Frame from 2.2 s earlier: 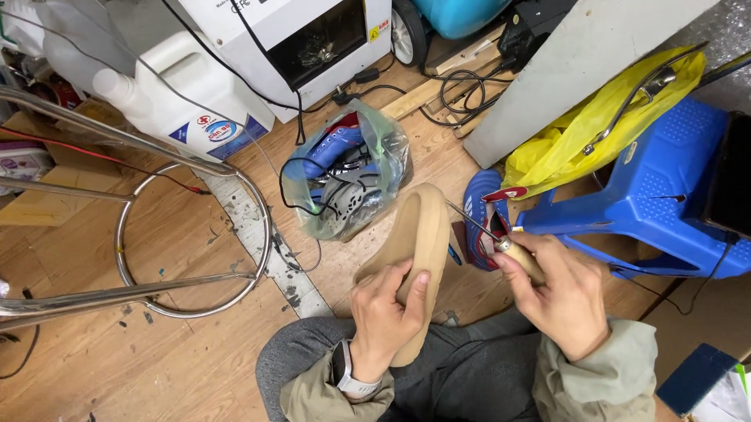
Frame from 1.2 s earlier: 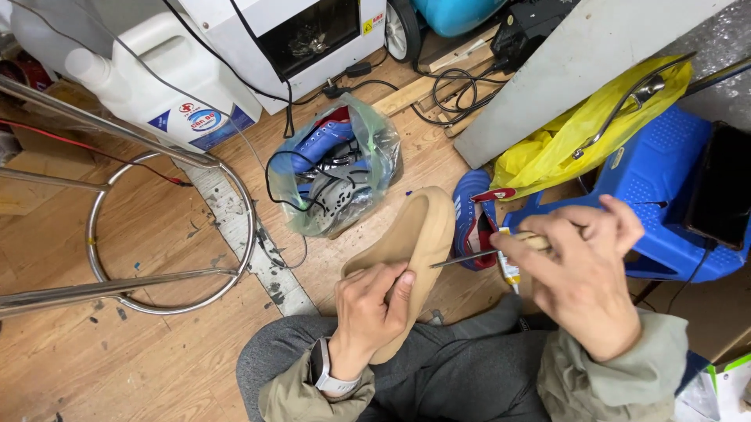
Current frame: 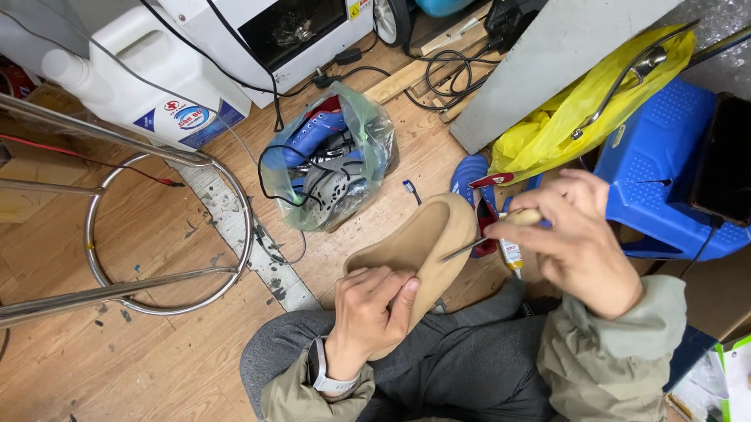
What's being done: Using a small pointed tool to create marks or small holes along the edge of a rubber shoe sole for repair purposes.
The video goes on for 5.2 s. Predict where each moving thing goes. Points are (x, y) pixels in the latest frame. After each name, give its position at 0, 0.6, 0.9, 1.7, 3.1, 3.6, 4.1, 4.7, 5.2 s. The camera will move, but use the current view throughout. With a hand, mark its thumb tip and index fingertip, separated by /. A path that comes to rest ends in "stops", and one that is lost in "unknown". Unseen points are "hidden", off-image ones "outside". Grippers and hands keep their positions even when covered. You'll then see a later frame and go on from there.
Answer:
beige rubber slide sandal: (417, 260) (416, 261) (415, 281) (412, 277) (373, 231) (369, 237) (378, 232) (387, 230) (388, 233)
wooden-handled awl: (493, 234) (509, 223) (509, 207) (488, 211) (426, 251) (444, 231) (438, 242) (467, 222) (444, 240)
left hand: (413, 280)/(412, 279) (407, 278)/(409, 280) (401, 283)/(403, 287) (393, 284)/(395, 291) (399, 247)/(374, 228) (391, 261)/(363, 239) (398, 269)/(373, 253) (402, 279)/(376, 272) (404, 282)/(376, 275)
right hand: (534, 232)/(493, 234) (526, 221)/(512, 220) (518, 209)/(506, 200) (488, 218)/(478, 198) (429, 261)/(418, 243) (452, 236)/(438, 225) (442, 249)/(434, 235) (473, 227)/(458, 212) (449, 243)/(434, 231)

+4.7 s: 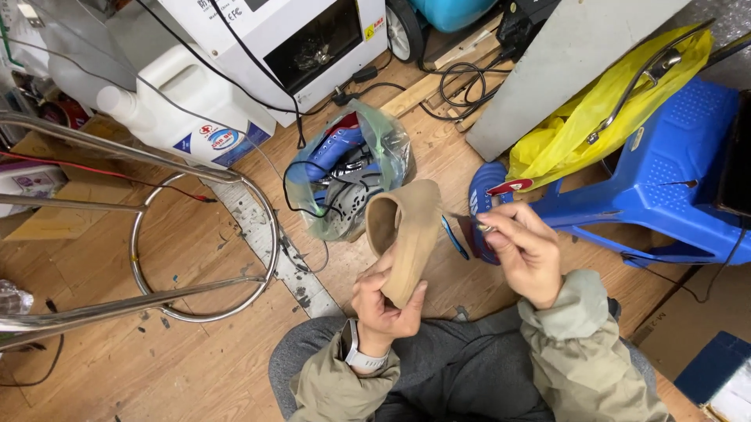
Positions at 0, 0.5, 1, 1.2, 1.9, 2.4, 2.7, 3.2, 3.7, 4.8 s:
beige rubber slide sandal: (408, 237) (410, 240) (409, 232) (407, 230) (400, 238) (398, 243) (398, 245) (406, 249) (399, 247) (408, 252)
wooden-handled awl: (483, 226) (462, 244) (475, 230) (465, 248) (463, 252) (475, 249) (468, 247) (449, 259) (476, 239) (476, 236)
left hand: (424, 282)/(400, 276) (426, 285)/(400, 279) (415, 294)/(384, 284) (413, 294)/(381, 285) (416, 279)/(388, 268) (415, 276)/(389, 263) (415, 276)/(389, 262) (423, 277)/(399, 262) (416, 278)/(390, 265) (425, 280)/(401, 266)
right hand: (490, 231)/(475, 217) (468, 247)/(452, 236) (480, 241)/(470, 220) (469, 257)/(459, 236) (466, 257)/(454, 241) (479, 254)/(472, 241) (475, 253)/(468, 242) (458, 265)/(444, 257) (482, 243)/(475, 233) (479, 238)/(468, 231)

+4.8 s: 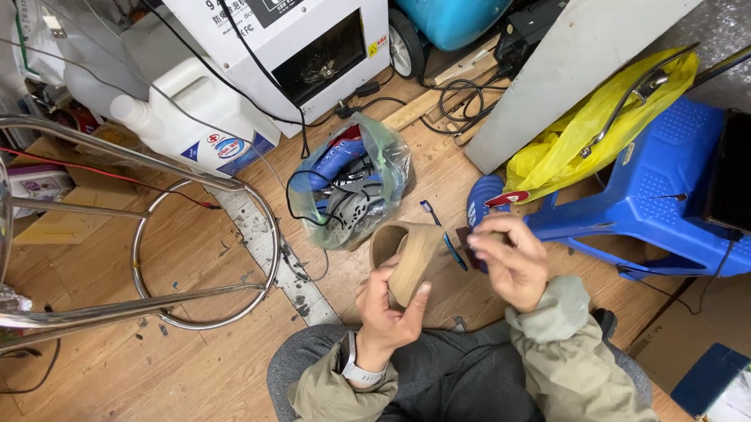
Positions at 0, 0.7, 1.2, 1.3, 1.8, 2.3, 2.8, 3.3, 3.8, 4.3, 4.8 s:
wooden-handled awl: (476, 244) (473, 242) (475, 232) (487, 235) (469, 242) (491, 236) (469, 248) (468, 248) (457, 258) (464, 253) (454, 260)
right hand: (479, 246)/(469, 238) (487, 253)/(467, 241) (490, 237)/(475, 226) (489, 241)/(483, 231) (484, 243)/(466, 241) (500, 241)/(485, 230) (492, 258)/(466, 247) (490, 256)/(467, 243) (474, 265)/(448, 256) (479, 257)/(460, 248) (472, 272)/(457, 254)

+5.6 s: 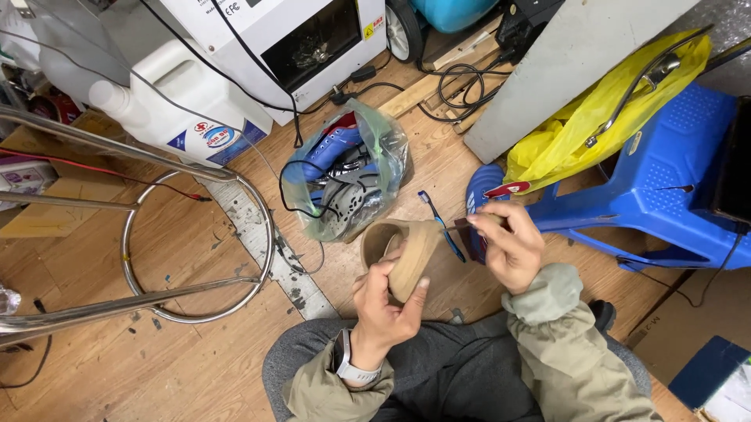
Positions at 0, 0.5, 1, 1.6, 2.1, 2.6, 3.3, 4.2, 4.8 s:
beige rubber slide sandal: (406, 254) (409, 251) (408, 254) (409, 252) (410, 252) (412, 257) (415, 256) (436, 278) (468, 264)
wooden-handled awl: (475, 222) (454, 249) (474, 220) (464, 230) (476, 213) (468, 244) (482, 234) (487, 255) (597, 207)
left hand: (424, 280)/(403, 265) (427, 282)/(408, 267) (425, 282)/(404, 266) (426, 280)/(404, 267) (428, 286)/(406, 271) (427, 287)/(408, 272) (430, 289)/(411, 274) (451, 303)/(440, 262) (429, 348)/(396, 256)
right hand: (491, 230)/(470, 217) (470, 262)/(451, 246) (492, 232)/(470, 216) (484, 239)/(458, 224) (481, 218)/(471, 204) (473, 250)/(468, 237) (486, 238)/(477, 231) (453, 288)/(447, 247) (570, 225)/(563, 192)

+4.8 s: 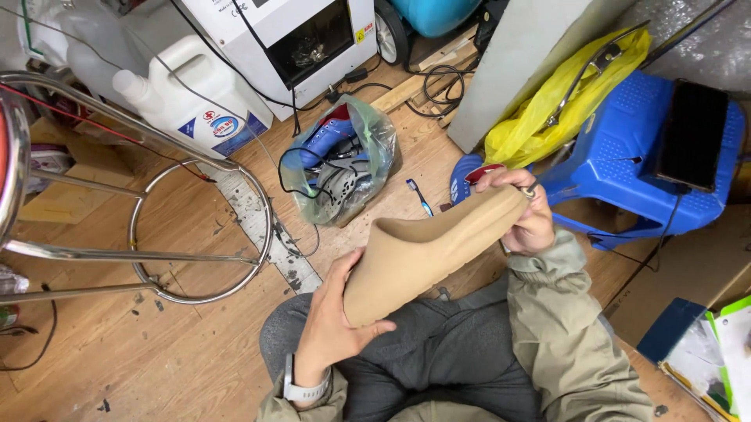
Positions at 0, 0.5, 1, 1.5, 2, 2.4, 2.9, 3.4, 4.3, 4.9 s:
beige rubber slide sandal: (425, 252) (392, 229) (363, 218) (361, 221) (366, 227) (366, 231) (367, 235) (368, 228) (352, 225) (372, 231)
wooden-handled awl: (527, 193) (486, 218) (469, 218) (470, 220) (457, 227) (456, 229) (469, 223) (467, 224) (484, 200) (463, 202)
left hand: (397, 331)/(362, 251) (372, 291)/(337, 255) (331, 281)/(300, 239) (332, 286)/(299, 243) (341, 289)/(305, 245) (343, 292)/(307, 248) (344, 295)/(310, 251) (335, 295)/(308, 259) (329, 291)/(290, 258) (341, 301)/(312, 262)
right hand: (508, 211)/(499, 184) (477, 223)/(481, 208) (458, 224)/(467, 209) (479, 206)/(457, 207) (465, 207)/(442, 223) (463, 207)/(444, 225) (479, 217)/(447, 214) (455, 233)/(462, 195) (479, 212)/(495, 191) (455, 206)/(466, 194)

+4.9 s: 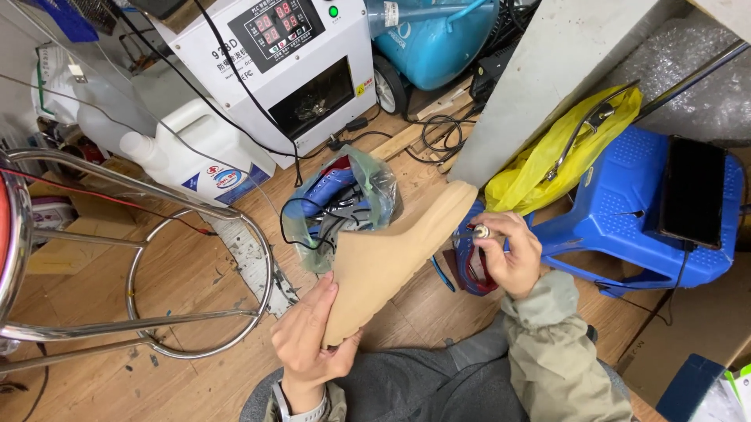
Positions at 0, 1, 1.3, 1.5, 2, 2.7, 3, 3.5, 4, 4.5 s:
beige rubber slide sandal: (392, 256) (393, 261) (389, 264) (389, 263) (386, 264) (387, 263) (384, 262) (385, 265) (409, 264) (458, 277)
wooden-handled awl: (481, 232) (494, 225) (489, 223) (487, 225) (487, 212) (468, 246) (502, 225) (485, 237) (516, 211) (507, 215)
left hand: (358, 322)/(334, 282) (359, 323)/(339, 286) (356, 326)/(336, 289) (357, 325)/(335, 288) (351, 327)/(329, 290) (353, 323)/(336, 287) (353, 323)/(334, 283) (352, 324)/(331, 286) (379, 320)/(351, 280) (442, 316)/(416, 270)
right hand: (473, 236)/(484, 225) (487, 231)/(496, 219) (483, 230)/(489, 215) (480, 234)/(487, 217) (482, 221)/(486, 209) (466, 249)/(470, 233) (501, 230)/(509, 216) (483, 241)/(487, 225) (513, 222)/(505, 207) (511, 221)/(497, 214)

